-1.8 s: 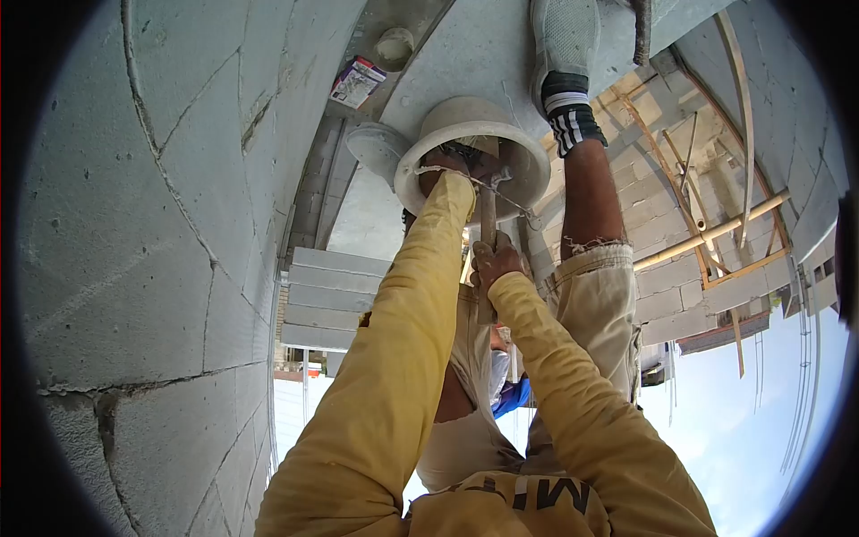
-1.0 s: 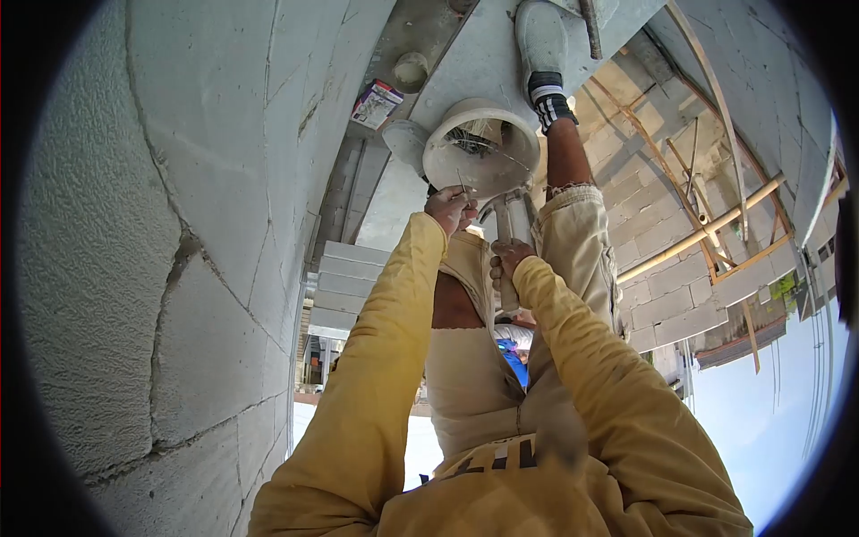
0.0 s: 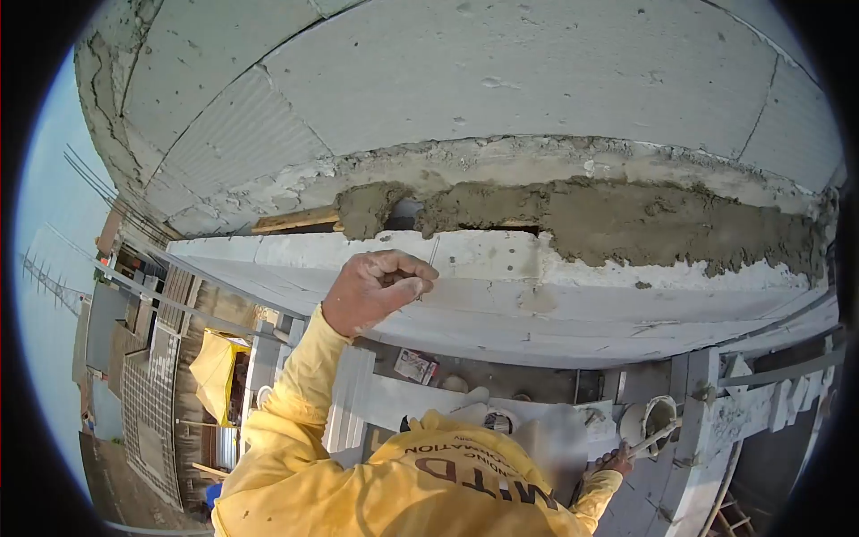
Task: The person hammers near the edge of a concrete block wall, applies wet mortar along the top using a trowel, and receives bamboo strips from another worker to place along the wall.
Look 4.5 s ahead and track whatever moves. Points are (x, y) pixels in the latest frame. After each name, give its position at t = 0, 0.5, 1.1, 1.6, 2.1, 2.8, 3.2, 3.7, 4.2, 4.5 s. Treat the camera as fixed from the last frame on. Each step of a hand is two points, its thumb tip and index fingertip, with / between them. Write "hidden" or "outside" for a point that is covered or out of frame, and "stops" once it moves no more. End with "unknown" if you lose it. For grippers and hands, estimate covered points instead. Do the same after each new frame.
claw hammer with wooden handle: (650, 442) (687, 409) (421, 321) (406, 262) (394, 272) (404, 279) (403, 267) (403, 260) stops
left hand: (423, 290)/(428, 284) (393, 224)/(402, 219) (404, 220)/(410, 214) (405, 221)/(410, 213) (405, 216)/(409, 208) (408, 215)/(410, 215) (406, 215)/(406, 218) (408, 207)/(410, 203) stops
right hand: (626, 440)/(619, 447) (641, 423)/(644, 416) (459, 358)/(487, 320) (436, 284)/(461, 252) (427, 294)/(449, 259) (438, 304)/(463, 270) (436, 288)/(461, 259) (433, 280)/(457, 252) stops

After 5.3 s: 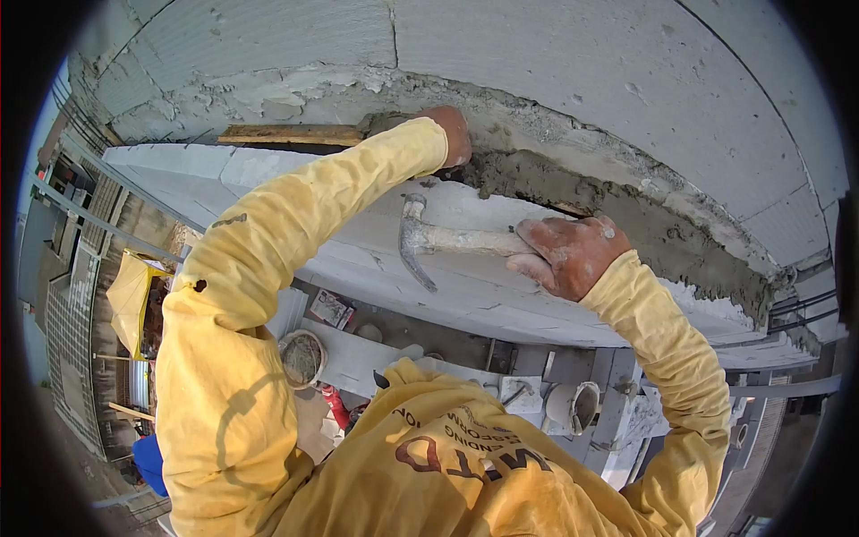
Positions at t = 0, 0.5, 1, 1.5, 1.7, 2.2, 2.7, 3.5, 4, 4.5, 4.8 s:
claw hammer with wooden handle: (462, 242) (477, 224) (453, 244) (479, 209) (460, 232) (450, 246) (469, 213) (485, 211) (517, 375) (531, 435) (511, 444)
left hand: (446, 152)/(447, 153) (443, 162)/(448, 164) (445, 163)/(442, 164) (455, 167)/(442, 167) (448, 163)/(438, 162) (446, 158)/(443, 160) (446, 159)/(446, 156) (447, 156)/(445, 153) (401, 121)/(407, 104) (324, 347)/(327, 356) (374, 358)/(375, 358)
right hand: (523, 250)/(538, 219) (527, 252)/(545, 225) (514, 264)/(528, 235) (522, 244)/(540, 217) (517, 264)/(529, 229) (514, 258)/(531, 223) (513, 251)/(532, 218) (526, 251)/(546, 225) (525, 392)/(539, 382) (520, 449)/(518, 454) (493, 460)/(494, 462)

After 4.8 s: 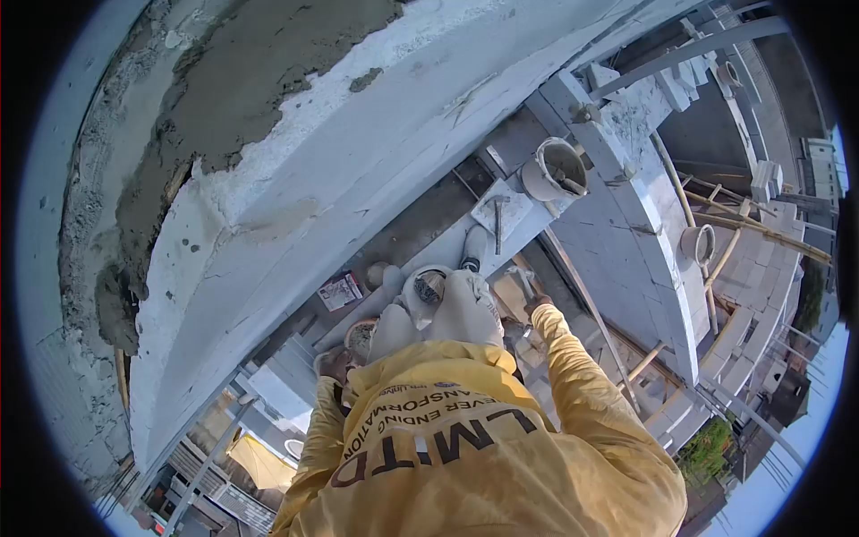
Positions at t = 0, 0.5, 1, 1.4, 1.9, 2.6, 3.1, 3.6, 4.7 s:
claw hammer with wooden handle: (525, 281) (518, 233) (512, 226) stops
white mortar bucket with wire handle: (556, 172) (556, 172) (556, 172) (557, 169) (515, 194) (429, 274) (402, 280) (381, 280) (379, 283)
mason's trowel: (569, 183) (569, 183) (569, 183) (557, 178) (526, 208) (435, 306) (196, 374) (101, 195) (155, 291)
left hand: (344, 353)/(347, 349) (415, 295)/(411, 294) (545, 192)/(534, 195) (557, 166)/(553, 164) (526, 191)/(519, 194) (355, 271)/(363, 256) (309, 304)/(324, 295) (296, 312)/(310, 306) (296, 313)/(307, 304)
right hand: (527, 306)/(531, 305) (508, 248)/(515, 248) (567, 215)/(569, 219) (559, 191)/(563, 194) (526, 231)/(527, 228) (473, 334)/(459, 314) (295, 465)/(285, 378) (184, 243)/(128, 202) (170, 357)/(233, 277)

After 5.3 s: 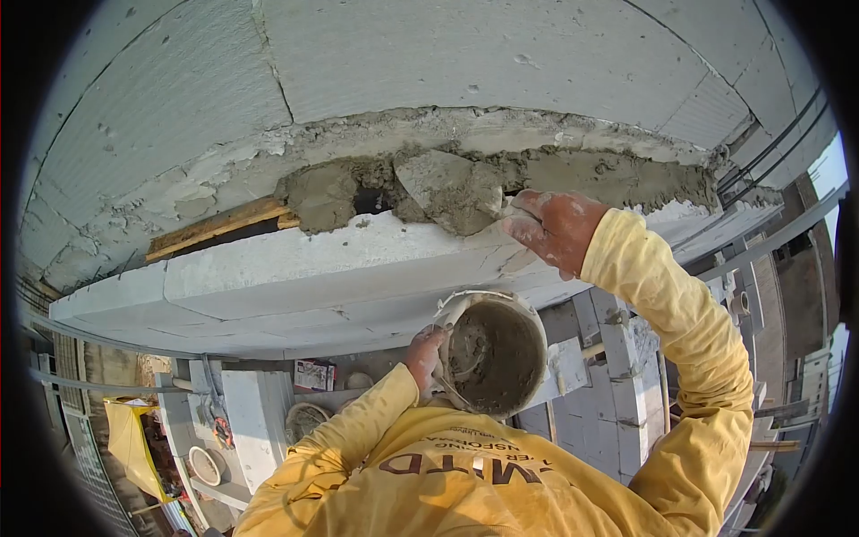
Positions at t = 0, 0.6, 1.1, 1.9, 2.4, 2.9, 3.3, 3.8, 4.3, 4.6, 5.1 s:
white mortar bucket with wire handle: (490, 353) (489, 352) (493, 355) (488, 353) (502, 356) (501, 354) (501, 356) (518, 360) (533, 366) (559, 372) (601, 377)
mason's trowel: (472, 197) (579, 219) (487, 217) (566, 236) (545, 205) (647, 205) (684, 227) (670, 222) (676, 343) (589, 401) (572, 383)
left hand: (444, 330)/(450, 330) (441, 328)/(448, 329) (447, 330)/(453, 331) (441, 328)/(449, 329) (455, 327)/(464, 328) (452, 326)/(462, 326) (449, 330)/(458, 330) (473, 333)/(482, 333) (498, 331)/(508, 334) (538, 333)/(539, 333) (602, 328)/(592, 327)
right hand: (512, 232)/(526, 203) (613, 242)/(613, 252) (548, 269)/(552, 242) (607, 282)/(605, 249) (584, 244)/(582, 224) (668, 261)/(659, 232) (697, 244)/(694, 260) (684, 239)/(679, 254) (661, 373)/(664, 369) (581, 436)/(587, 427) (567, 414)/(570, 404)

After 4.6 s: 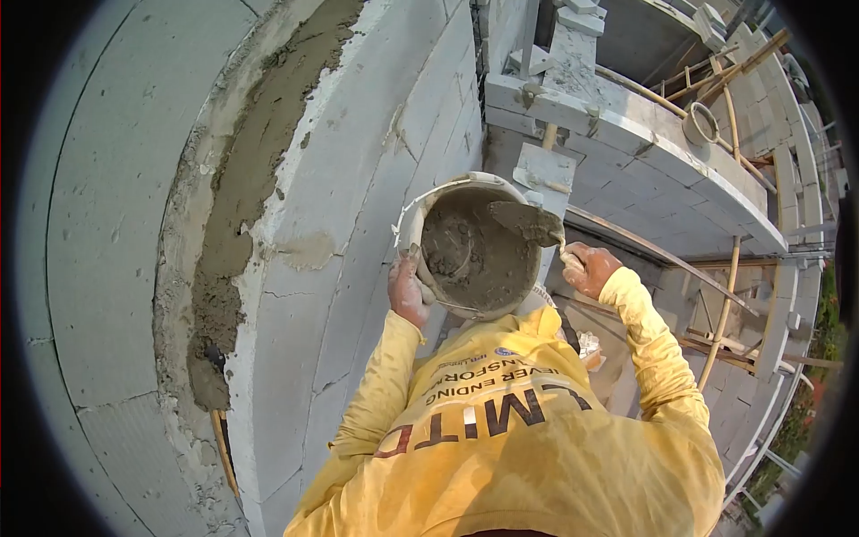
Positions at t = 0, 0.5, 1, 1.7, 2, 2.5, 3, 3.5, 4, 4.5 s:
white mortar bucket with wire handle: (475, 247) (490, 220) (490, 237) (511, 221) (495, 218) (488, 234) (484, 238) (494, 237) (496, 238) (479, 244)
mason's trowel: (537, 231) (503, 236) (526, 216) (484, 253) (481, 225) (252, 159) (213, 256) (266, 220) (234, 259) (281, 147)
left hand: (411, 252)/(417, 246) (431, 192)/(431, 196) (478, 213)/(468, 217) (445, 221)/(448, 209) (403, 228)/(412, 223) (388, 260)/(400, 255) (389, 274)/(395, 269) (398, 269)/(406, 262) (404, 269)/(412, 267) (383, 287)/(389, 275)
right hand: (568, 270)/(569, 250) (532, 266)/(527, 250) (533, 262)/(537, 246) (512, 273)/(494, 276) (523, 257)/(506, 254) (322, 237)/(312, 179) (227, 237)/(251, 263) (306, 230)/(312, 224) (276, 252)/(266, 232) (326, 123)/(316, 112)

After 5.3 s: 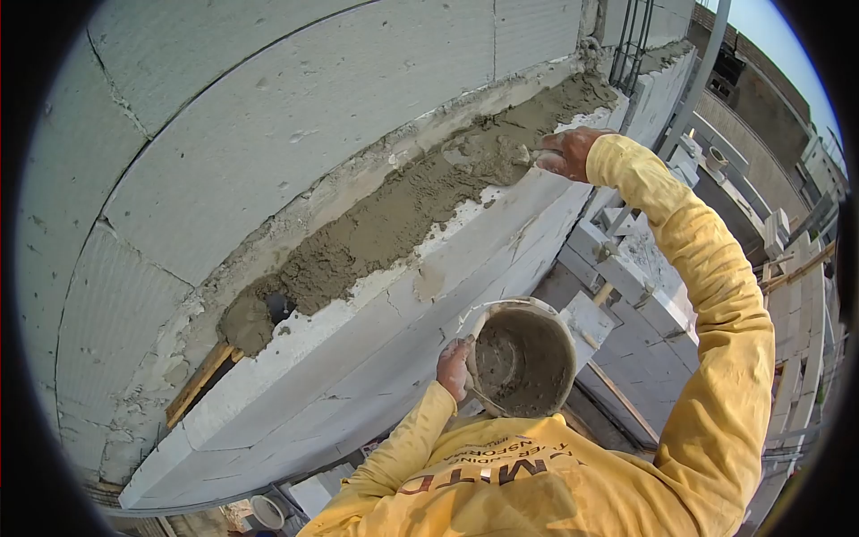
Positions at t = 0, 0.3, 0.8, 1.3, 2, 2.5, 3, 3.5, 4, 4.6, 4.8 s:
white mortar bucket with wire handle: (518, 358) (519, 357) (489, 352) (581, 387) (603, 398) hidden hidden hidden hidden hidden hidden
mason's trowel: (502, 156) (558, 167) (636, 419) (605, 440) (568, 462) (579, 423) (578, 378) (533, 339) (536, 352) (548, 359) (527, 352)
left hand: (467, 341)/(472, 336) (471, 335)/(478, 334) (505, 329)/(502, 332) (603, 360)/(599, 365) (433, 378)/(428, 381) (428, 405)/(428, 407) (422, 459)/(423, 461) (439, 480)/(444, 482) (430, 469)/(432, 470) (411, 456)/(417, 458) (425, 475)/(427, 474)
right hand: (542, 162)/(540, 144) (600, 176)/(598, 173) (626, 436)/(628, 441) (506, 520)/(498, 522) (556, 473)/(557, 478) (583, 450)/(576, 437) (585, 381)/(589, 384) (542, 344)/(549, 343) (541, 367)/(544, 363) (548, 372)/(553, 367) (542, 367)/(548, 361)

